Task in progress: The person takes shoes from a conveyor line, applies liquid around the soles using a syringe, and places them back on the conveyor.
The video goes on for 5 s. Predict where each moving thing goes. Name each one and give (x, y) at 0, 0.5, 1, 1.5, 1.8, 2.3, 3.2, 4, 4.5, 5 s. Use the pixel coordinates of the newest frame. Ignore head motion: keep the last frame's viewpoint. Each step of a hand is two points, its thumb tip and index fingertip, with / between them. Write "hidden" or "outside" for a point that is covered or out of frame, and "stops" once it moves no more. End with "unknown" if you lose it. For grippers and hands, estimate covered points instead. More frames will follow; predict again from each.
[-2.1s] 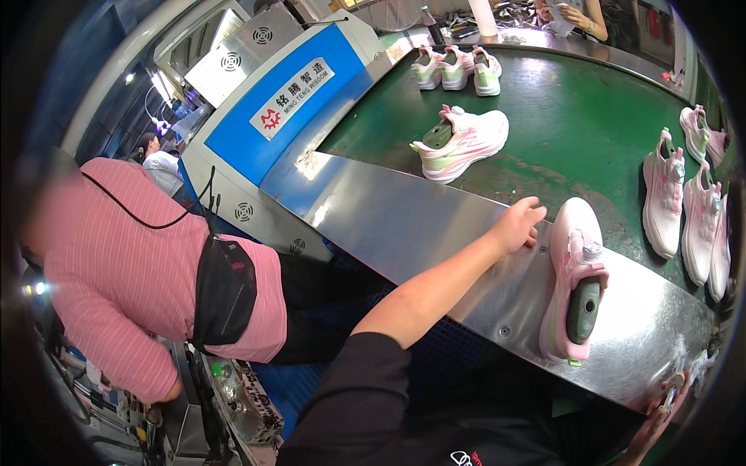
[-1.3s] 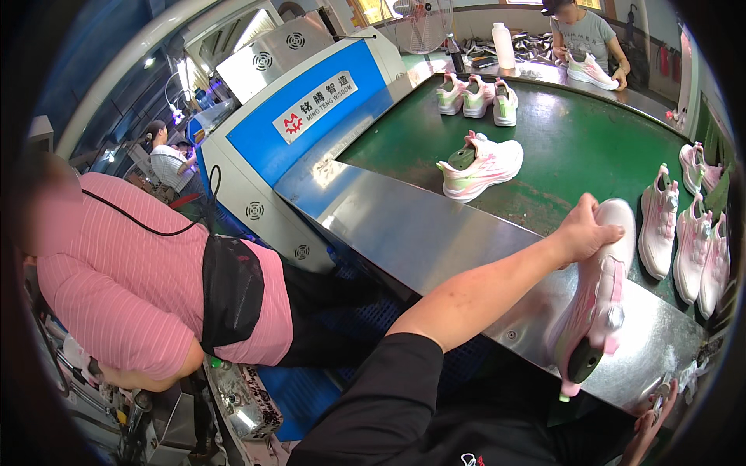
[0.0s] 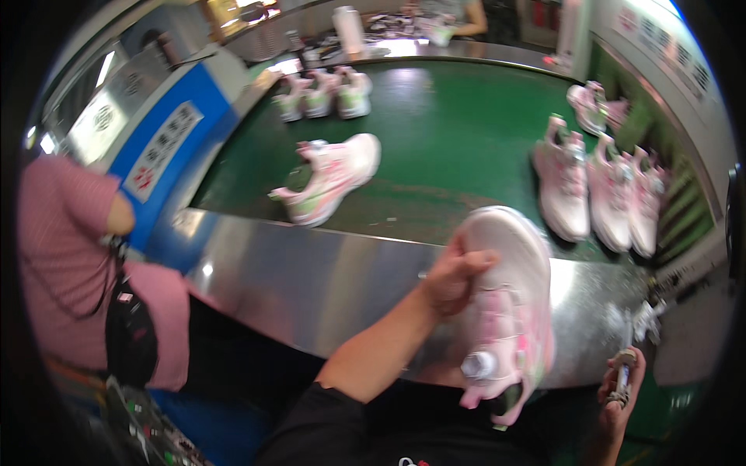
pink and white sneaker: (508, 309) (552, 337) (568, 356) (576, 345) (575, 338) (576, 359) (527, 319) (507, 327) (501, 357) (500, 366)
clear syringe with padded plunger: (622, 375) (618, 325) (614, 301) (613, 290) (614, 290) (614, 306) (610, 350) (621, 373) (604, 399) (594, 391)
left hand: (494, 258)/(505, 231) (574, 286)/(565, 239) (604, 289)/(591, 242) (612, 288)/(592, 219) (612, 279)/(582, 212) (616, 312)/(600, 236) (522, 259)/(520, 225) (490, 291)/(506, 245) (491, 356)/(508, 283) (493, 366)/(517, 298)
right hand: (617, 401)/(635, 342) (610, 332)/(629, 302) (603, 305)/(623, 283) (603, 297)/(622, 276) (604, 299)/(623, 278) (600, 312)/(620, 291) (598, 364)/(621, 326) (628, 425)/(629, 359) unknown

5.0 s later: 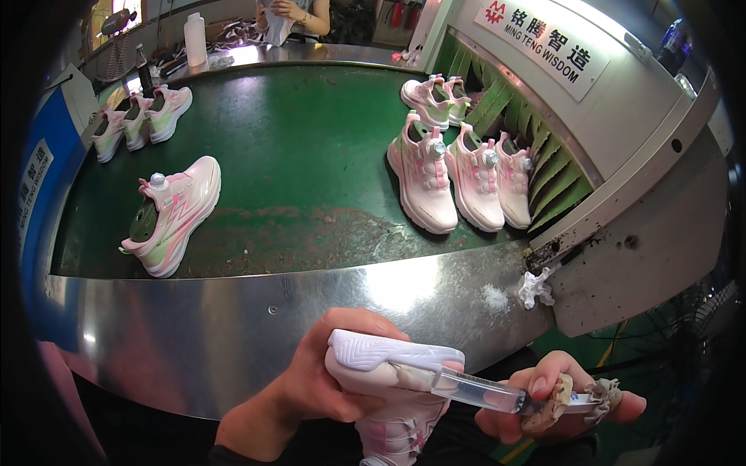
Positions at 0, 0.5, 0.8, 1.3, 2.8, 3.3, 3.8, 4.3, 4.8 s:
pink and white sneaker: (394, 390) (387, 387) (382, 378) (381, 350) (334, 357) (370, 355) (295, 363) (266, 378) (324, 391)
clear syringe with padded plunger: (513, 400) (505, 394) (500, 384) (478, 368) (477, 418) (472, 413) (461, 403) (448, 413) (454, 423)
left hand: (386, 402)/(383, 332) (382, 392)/(369, 323) (354, 378)/(345, 300) (333, 328)/(364, 285) (274, 264)/(300, 257) (325, 344)/(327, 299) (262, 395)/(242, 341) (222, 420)/(218, 388) outside/(327, 437)
right hand: (644, 388)/(544, 384) (640, 386)/(540, 381) (623, 383)/(525, 372) (581, 385)/(491, 362) (559, 438)/(491, 417) (542, 444)/(480, 416) (515, 454)/(460, 405) outside/(446, 412) outside/(457, 426)

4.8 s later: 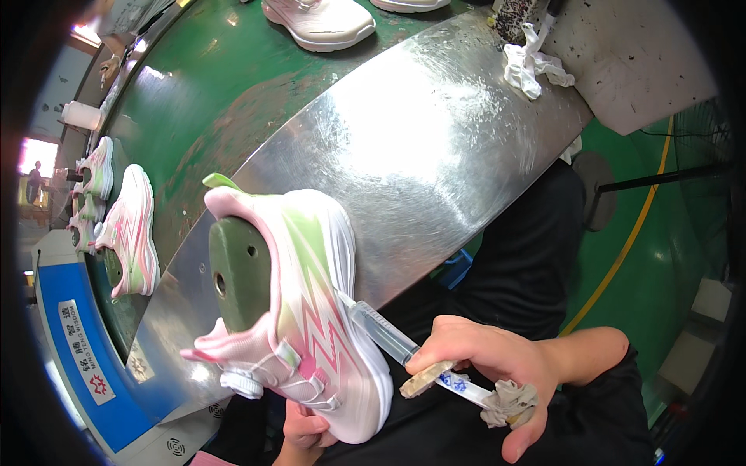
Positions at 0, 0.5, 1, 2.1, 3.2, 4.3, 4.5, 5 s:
pink and white sneaker: (301, 315) (315, 314) (355, 303) (338, 250) (264, 202) (248, 38) stops
pink and white sneaker: (129, 233) (129, 233) (129, 233) (129, 233) (129, 233) (156, 197) (159, 182) (184, 241)
clear syringe with padded plunger: (414, 355) (501, 410) (578, 403) (520, 380) (478, 255) (473, 174) (473, 174) (473, 161)
left hand: (319, 411)/(327, 365) (389, 393)/(406, 324) (449, 338)/(453, 271) (425, 301)/(467, 259) (292, 352)/(317, 329) (167, 227)/(139, 224) (169, 201)/(136, 196) (226, 277)/(165, 252)
right hand: (505, 459)/(413, 364) outside/(500, 416) unknown

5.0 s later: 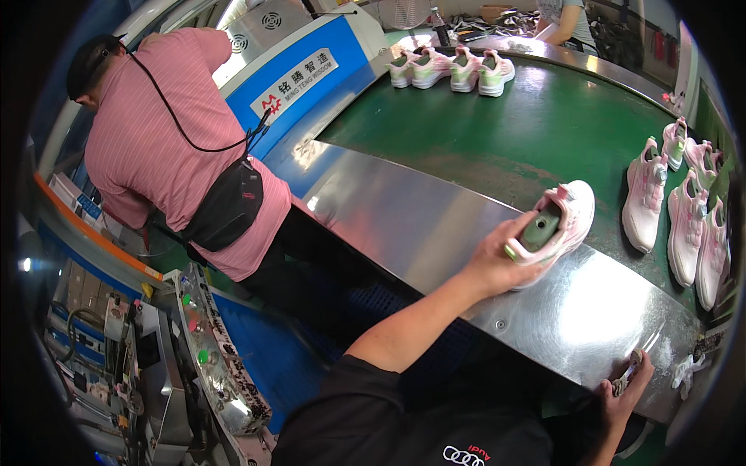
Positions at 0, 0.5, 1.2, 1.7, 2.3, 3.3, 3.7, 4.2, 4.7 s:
pink and white sneaker: (552, 230) (568, 248) (569, 242) (567, 252) (564, 246) (519, 240) (571, 278) (561, 283) (574, 282)
clear syringe with padded plunger: (629, 372) (625, 376) (632, 360) (633, 359) (634, 363) (623, 376) (638, 386) (628, 391) (649, 389)
left hand: (539, 268)/(533, 211) (535, 303)/(533, 240) (539, 303)/(542, 241) (535, 307)/(544, 248) (535, 312)/(542, 252) (541, 191)/(540, 192) (595, 212)/(600, 212) (565, 199)/(588, 202) (564, 215)/(588, 208)
right hand: (603, 382)/(645, 351) (606, 383)/(640, 356) (613, 379)/(638, 356) (613, 380)/(640, 356) (615, 381)/(642, 359) (596, 386)/(639, 362) (604, 408)/(645, 374) (598, 419)/(629, 384) (657, 410)/(651, 376)

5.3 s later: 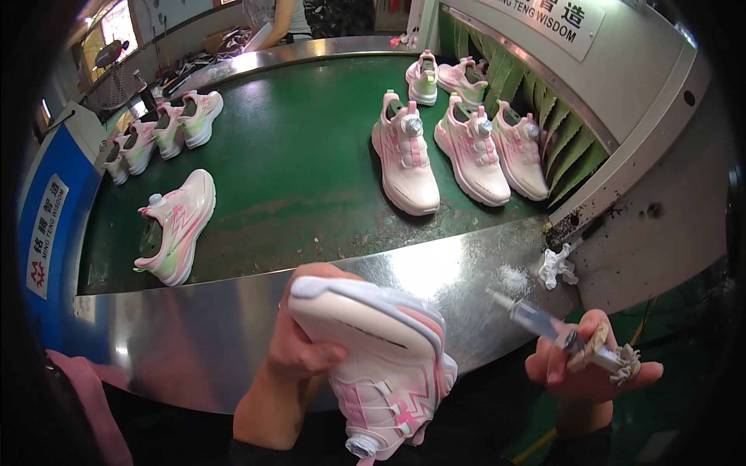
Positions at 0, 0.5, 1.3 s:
pink and white sneaker: (379, 361) (377, 376) (383, 375)
clear syringe with padded plunger: (563, 334) (519, 398) (502, 392)
left hand: (342, 353)/(337, 272) (361, 398)/(356, 302) (368, 392)/(359, 303)
right hand: (654, 370)/(586, 323) (655, 388)/(553, 386) (651, 401)/(530, 384)

